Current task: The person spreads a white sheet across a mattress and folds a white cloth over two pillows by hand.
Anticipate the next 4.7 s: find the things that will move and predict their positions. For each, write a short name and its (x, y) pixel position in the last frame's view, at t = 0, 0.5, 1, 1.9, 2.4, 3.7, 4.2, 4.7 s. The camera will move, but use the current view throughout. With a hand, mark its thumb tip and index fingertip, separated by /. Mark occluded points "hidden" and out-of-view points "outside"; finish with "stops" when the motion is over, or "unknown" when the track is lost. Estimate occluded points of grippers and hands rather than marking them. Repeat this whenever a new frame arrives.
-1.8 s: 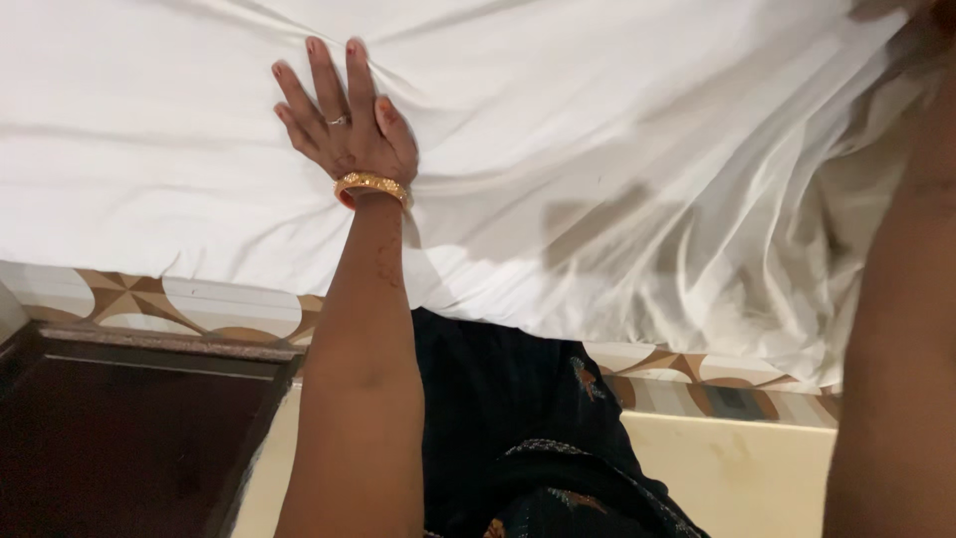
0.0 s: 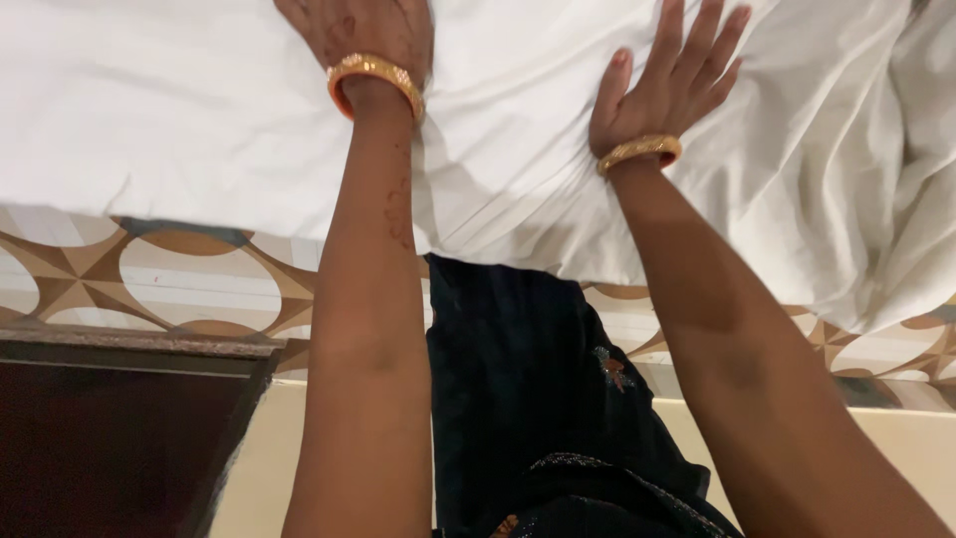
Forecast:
large white bedsheet: (493, 127) (484, 161) (512, 173) (597, 204) (611, 196) (681, 190) (722, 196) (706, 183)
right hand: (625, 53)/outside (622, 56)/(664, 31) (647, 76)/(665, 68) (737, 279)/(739, 285) (914, 172)/(911, 174) (947, 165)/outside (889, 202)/(950, 173) outside

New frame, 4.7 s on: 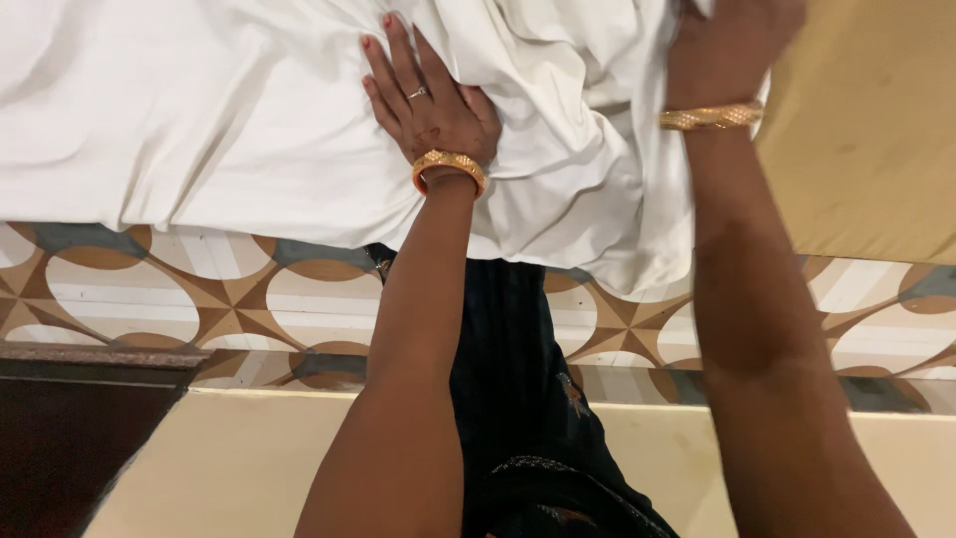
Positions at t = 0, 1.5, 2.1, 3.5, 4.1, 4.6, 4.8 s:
large white bedsheet: (358, 120) outside hidden hidden hidden hidden hidden
left hand: (463, 84)/(409, 24) (460, 77)/(423, 19) (469, 86)/(429, 30) (595, 40)/outside (582, 41)/outside (576, 36)/outside (595, 67)/outside
right hand: (713, 2)/outside outside outside outside outside outside outside

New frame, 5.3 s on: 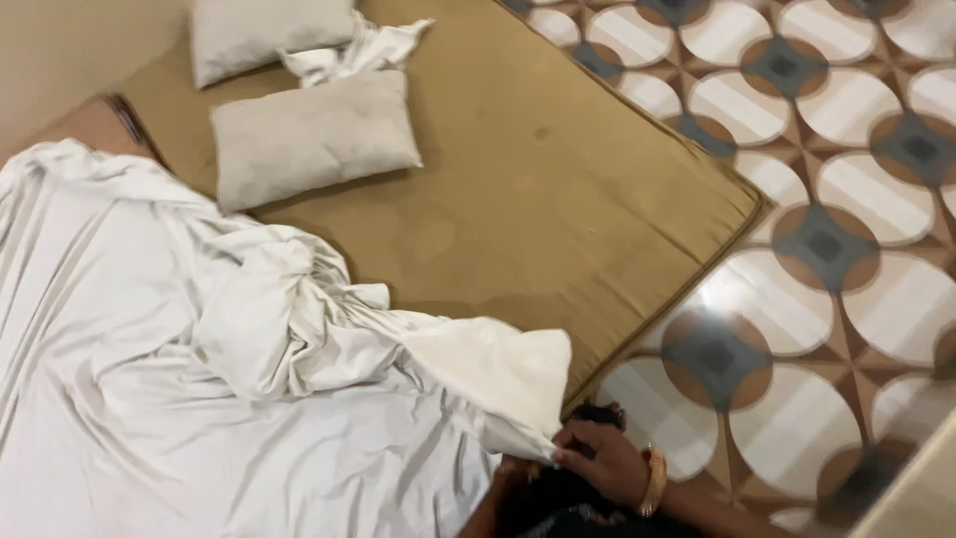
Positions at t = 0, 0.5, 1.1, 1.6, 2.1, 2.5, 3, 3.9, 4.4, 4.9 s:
white cloth: (500, 374) (605, 367) (802, 376) (884, 343) (848, 234) (878, 178) (942, 117) outside outside outside
left hand: (530, 432)/(515, 409) (628, 397)/(620, 377) (825, 365)/(821, 353) (886, 286)/(894, 290) (850, 180)/(860, 180) (841, 120)/(850, 125) (906, 73)/(913, 78) outside outside outside
right hand: (562, 448)/(561, 445) (754, 416)/(751, 398) outside outside outside outside outside outside outside outside

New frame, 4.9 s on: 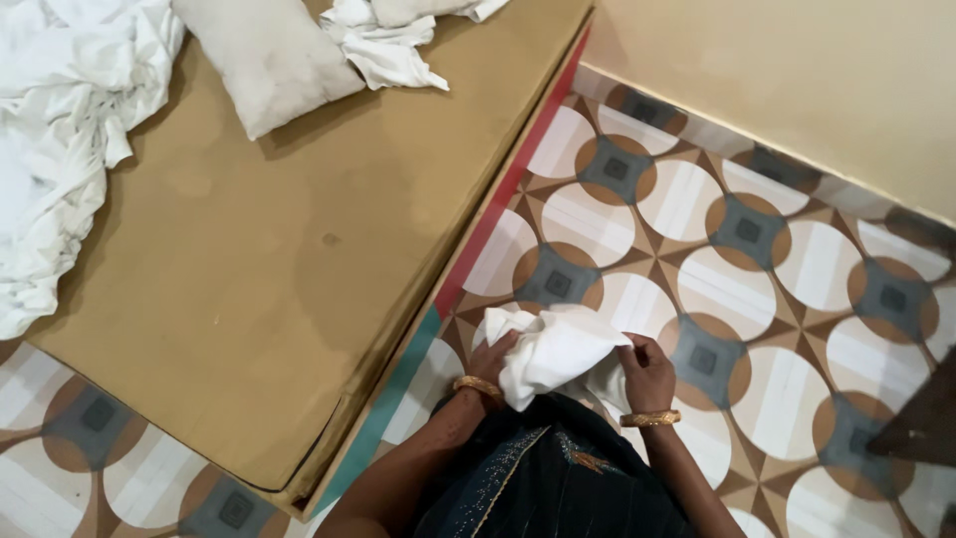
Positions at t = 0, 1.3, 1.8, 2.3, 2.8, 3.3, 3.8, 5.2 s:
white cloth: (556, 351) (577, 100) (570, 81) (539, 2) outside outside outside outside
off-white pillow: (418, 7) (418, 7) (418, 7) (418, 7) (418, 7) (418, 7) (418, 7) outside
left hand: (513, 332)/(519, 328) (579, 102)/(571, 101) (567, 87)/(558, 88) (526, 16)/(523, 21) (496, 3)/(496, 5) outside outside outside/(456, 17)
right hand: (622, 345)/(623, 337) (599, 87)/(597, 83) (581, 61)/(576, 53) outside outside outside outside outside

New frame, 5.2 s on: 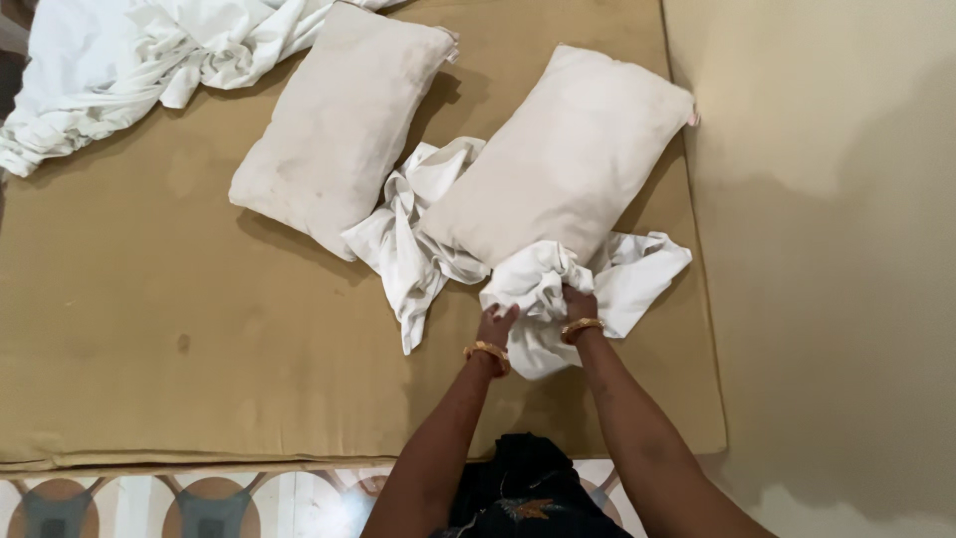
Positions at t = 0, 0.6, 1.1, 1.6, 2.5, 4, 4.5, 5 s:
white cloth: (535, 296) (507, 341) (509, 335) (524, 346) (482, 471) outside outside outside
off-white pillow: (560, 164) (547, 232) (551, 224) (552, 226) (489, 295) outside outside outside
white cloth: (639, 276) (639, 276) (638, 289) (640, 284) (574, 301) outside outside hidden
left hand: (515, 306)/(503, 306) (473, 316)/(492, 309) (473, 309)/(491, 301) (489, 320)/(506, 315) (458, 452)/(454, 423) outside outside outside
right hand: (563, 284)/(559, 281) (525, 331)/(531, 313) (595, 293)/(603, 293) (594, 294)/(600, 294) (517, 440)/(526, 421) outside outside outside

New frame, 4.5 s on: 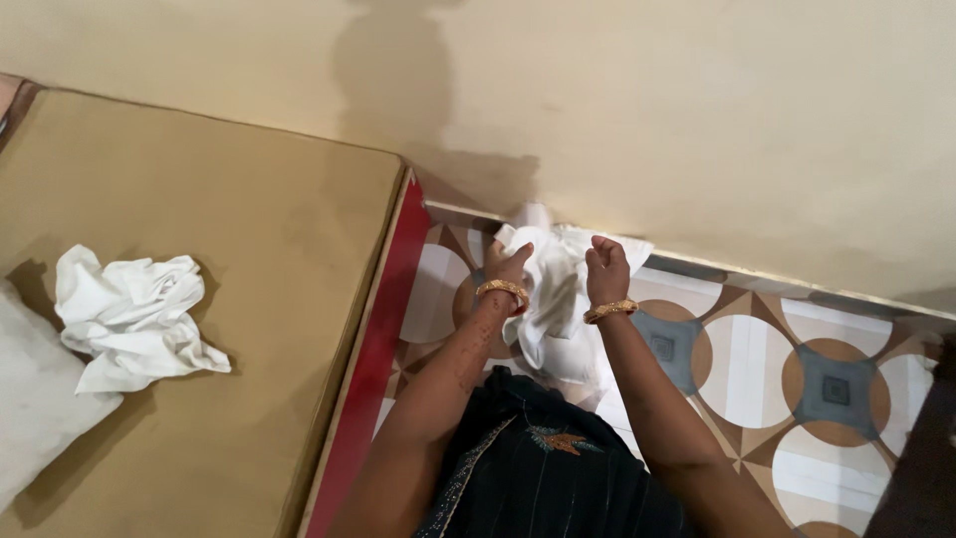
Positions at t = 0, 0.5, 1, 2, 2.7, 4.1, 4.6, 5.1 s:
white cloth: (553, 299) (548, 322) (548, 322) hidden hidden hidden hidden hidden
off-white pillow: (545, 351) (577, 278) (577, 278) hidden hidden hidden hidden hidden
crumpled white cloth: (134, 321) (134, 321) (134, 321) (134, 321) (132, 316) (151, 311) (229, 338) (237, 313)
left hand: (532, 248)/(506, 242) (495, 259)/(474, 256) (338, 285)/(321, 286) (213, 332)/(202, 352) (229, 351)/(198, 350) (233, 349)/(212, 352) (266, 383)/(263, 380) (255, 348)/(258, 350)
right hand: (590, 251)/(594, 243) (533, 246)/(534, 238) (374, 270)/(375, 263) (214, 289)/(219, 285) (202, 293)/(185, 285) (238, 303)/(211, 289) (287, 337)/(293, 331) (282, 291)/(299, 288)

